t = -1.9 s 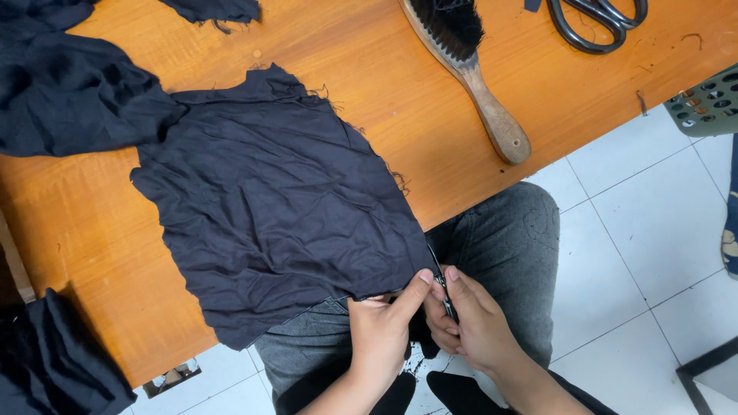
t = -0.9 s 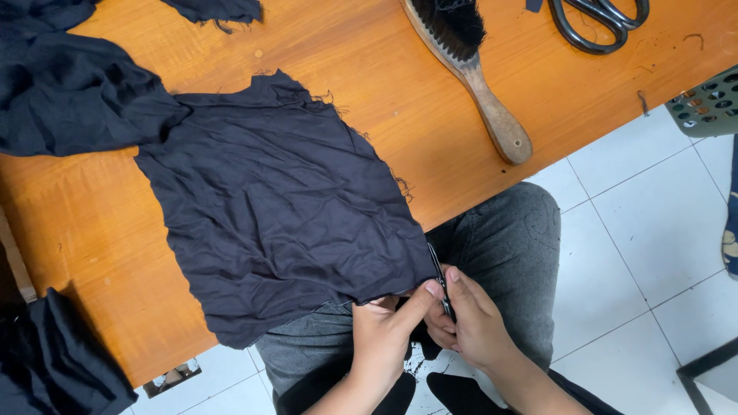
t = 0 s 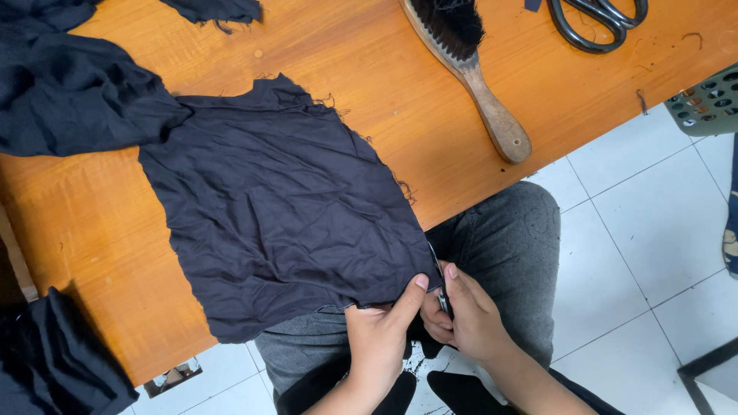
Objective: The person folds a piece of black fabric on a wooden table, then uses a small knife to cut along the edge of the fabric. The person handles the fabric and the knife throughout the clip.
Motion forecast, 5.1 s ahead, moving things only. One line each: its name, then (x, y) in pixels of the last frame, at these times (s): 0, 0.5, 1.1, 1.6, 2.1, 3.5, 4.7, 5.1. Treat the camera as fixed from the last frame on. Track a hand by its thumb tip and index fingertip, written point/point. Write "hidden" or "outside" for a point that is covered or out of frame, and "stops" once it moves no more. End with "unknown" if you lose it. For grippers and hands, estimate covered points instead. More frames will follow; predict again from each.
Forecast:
left hand: (421, 280)/(412, 267) (422, 279)/(414, 271) (421, 282)/(414, 273) (420, 283)/(417, 276) (422, 286)/(420, 277) (422, 289)/(417, 274) (424, 294)/(417, 269) (428, 298)/(420, 271)
right hand: (447, 267)/(440, 315) (447, 267)/(439, 314) (447, 267)/(440, 314) (446, 268)/(425, 300) (445, 266)/(435, 310) (443, 263)/(424, 300) stops

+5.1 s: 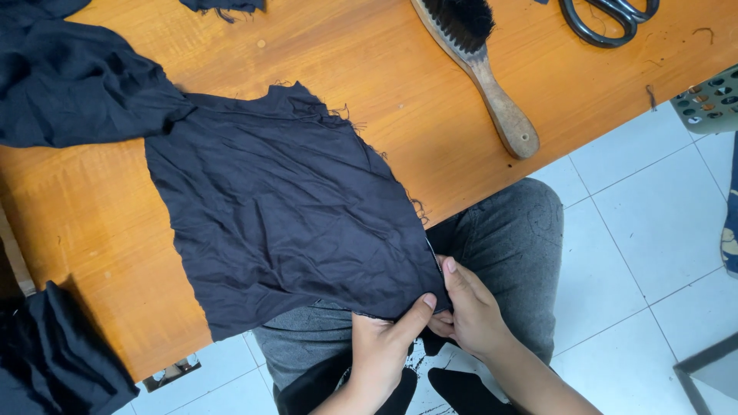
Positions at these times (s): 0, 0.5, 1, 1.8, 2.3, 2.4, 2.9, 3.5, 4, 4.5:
black fabric piece with frayed edge: (292, 212) (294, 214) (295, 215) (296, 215) (296, 216) (297, 217) (300, 218) (301, 220) stops
small black cutting tool: (441, 270) (442, 268) (442, 267) (441, 267) (440, 263) (439, 263) (440, 260) (439, 257) stops
left hand: (432, 297)/(424, 269) (433, 298)/(421, 265) (436, 301)/(421, 268) (437, 304)/(424, 268) (436, 305)/(420, 266) (436, 305)/(426, 269) (441, 310)/(429, 268) (443, 313)/(429, 271) (446, 317)/(431, 275) (447, 322)/(432, 277)
right hand: (445, 262)/(430, 298) (447, 261)/(408, 278) (449, 257)/(409, 275) (451, 254)/(409, 266) (451, 256)/(414, 276) (451, 254)/(412, 266) (451, 252)/(412, 272) (450, 252)/(407, 255) (451, 252)/(406, 249) (451, 249)/(408, 249)

